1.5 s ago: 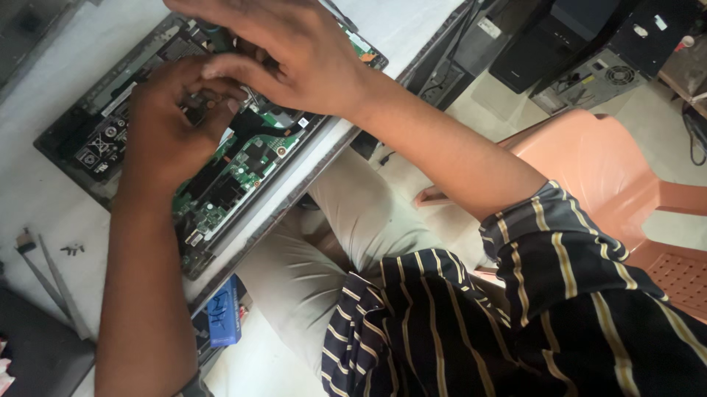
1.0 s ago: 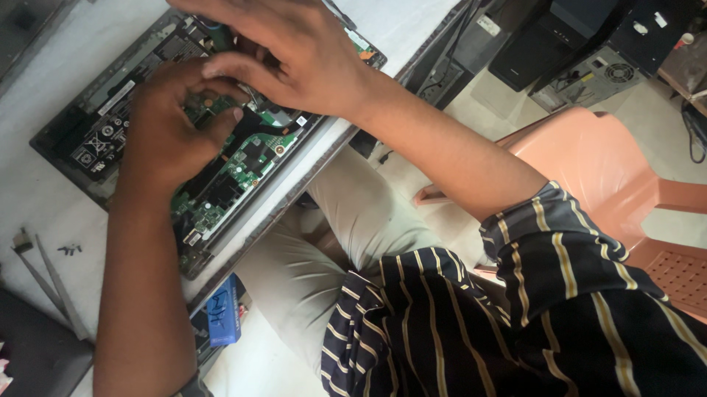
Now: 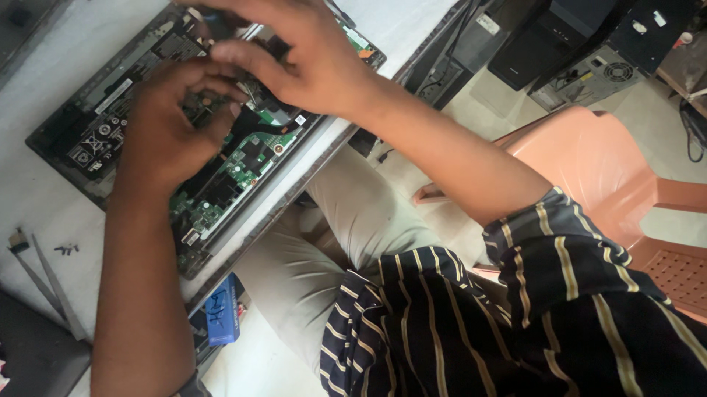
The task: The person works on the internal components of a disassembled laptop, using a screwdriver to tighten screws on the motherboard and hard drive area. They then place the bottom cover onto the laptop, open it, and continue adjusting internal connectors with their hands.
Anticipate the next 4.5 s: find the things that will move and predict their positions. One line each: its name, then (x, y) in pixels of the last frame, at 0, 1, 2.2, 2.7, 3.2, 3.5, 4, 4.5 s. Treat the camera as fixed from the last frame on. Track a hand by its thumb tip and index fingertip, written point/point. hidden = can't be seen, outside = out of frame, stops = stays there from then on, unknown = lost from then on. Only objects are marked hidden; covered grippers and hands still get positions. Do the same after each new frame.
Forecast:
green-handled screwdriver: (218, 29) (211, 36) (219, 33) (269, 21) (307, 11) (327, 6) stops
left hand: (234, 108)/(231, 79) (217, 82)/(214, 59) (211, 78)/(205, 54) (204, 81)/(206, 53) (204, 77)/(206, 52) (201, 77)/(204, 54) (203, 77)/(205, 57) (211, 73)/(209, 53)
right hand: (231, 53)/(205, 1) (208, 57)/(172, 7) (221, 64)/(173, 1) (243, 22)/outside unknown

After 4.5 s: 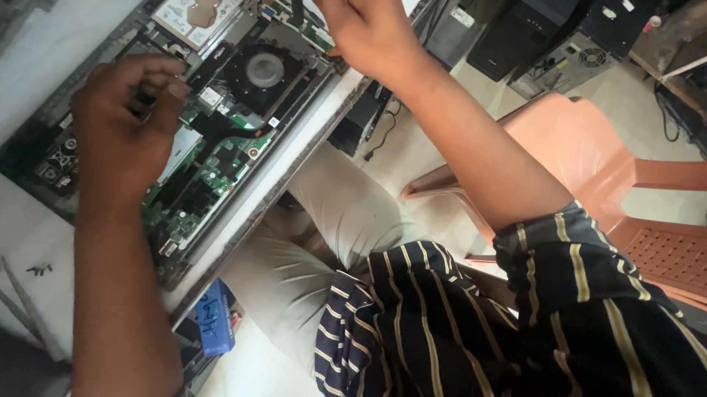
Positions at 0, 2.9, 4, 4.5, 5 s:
green-handled screwdriver: (297, 13) outside outside outside (27, 116)
right hand: outside/(315, 8) outside outside outside (29, 111)/outside

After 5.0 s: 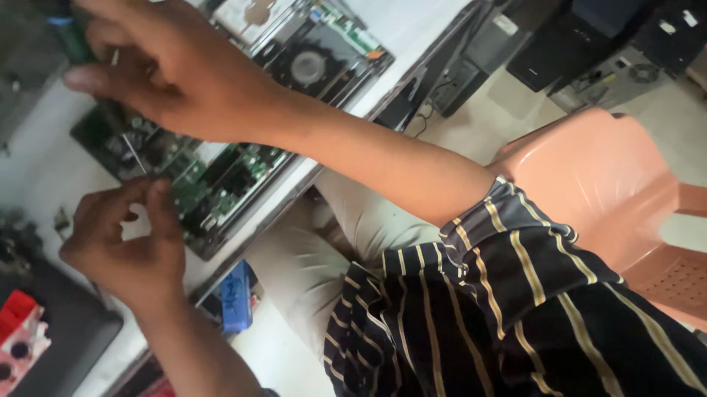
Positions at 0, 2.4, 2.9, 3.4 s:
left hand: (168, 186)/(155, 181) (237, 105)/(220, 89) (238, 107)/(223, 95) (198, 78)/(220, 80)

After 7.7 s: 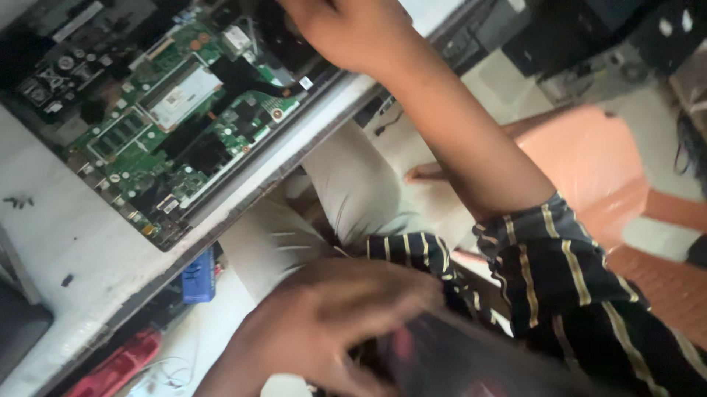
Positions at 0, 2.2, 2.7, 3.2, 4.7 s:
black smartphone: (475, 362) (327, 292) (385, 276) (375, 246) (375, 246)
left hand: (386, 378)/(416, 298) (254, 242)/(239, 214) (365, 295)/(347, 236) (293, 314)/(286, 258) (147, 173)/(66, 57)

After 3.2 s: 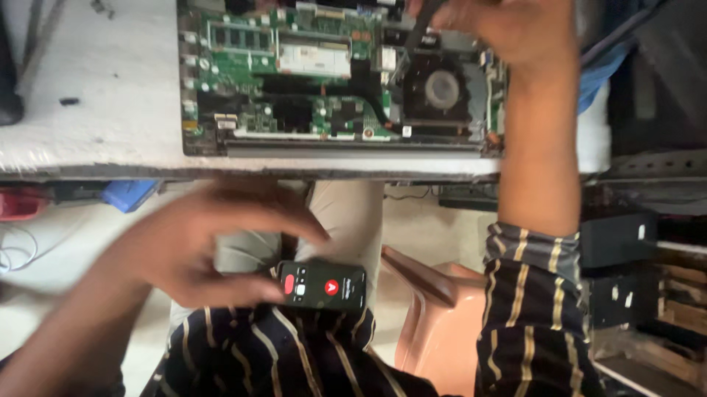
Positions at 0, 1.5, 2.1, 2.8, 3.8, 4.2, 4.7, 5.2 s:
left hand: (284, 295)/(318, 247) (256, 98)/outside (262, 23)/outside (299, 55)/outside (390, 125)/(458, 79) (378, 128)/(449, 76) (383, 131)/(453, 79) (380, 121)/(446, 74)

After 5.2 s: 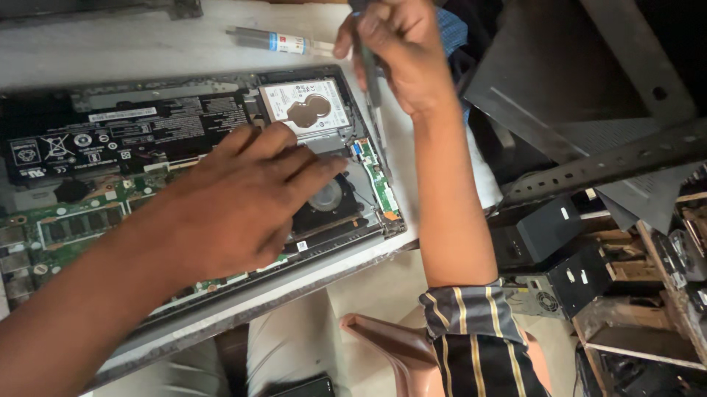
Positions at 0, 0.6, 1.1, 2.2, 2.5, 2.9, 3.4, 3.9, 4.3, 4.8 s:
green-handled screwdriver: (370, 72) (327, 94) (323, 100) (377, 47) (383, 60) (397, 81) (390, 81) (399, 71) (362, 38) hidden
left hand: (278, 227)/(329, 163) (280, 231)/(330, 171) (275, 232)/(336, 168) outside (29, 135)/(33, 103) (30, 127)/(15, 91) (33, 129)/(5, 91) (46, 128)/(14, 89) (48, 131)/(12, 89) (46, 134)/(15, 91)
right hand: (357, 22)/(352, 12) (308, 61)/(307, 30) (308, 64)/(303, 34) outside (354, 8)/(348, 6) (351, 38)/(352, 37) (358, 41)/(366, 31) (364, 26)/(365, 19) (335, 46)/(336, 31) (307, 145)/(276, 78)

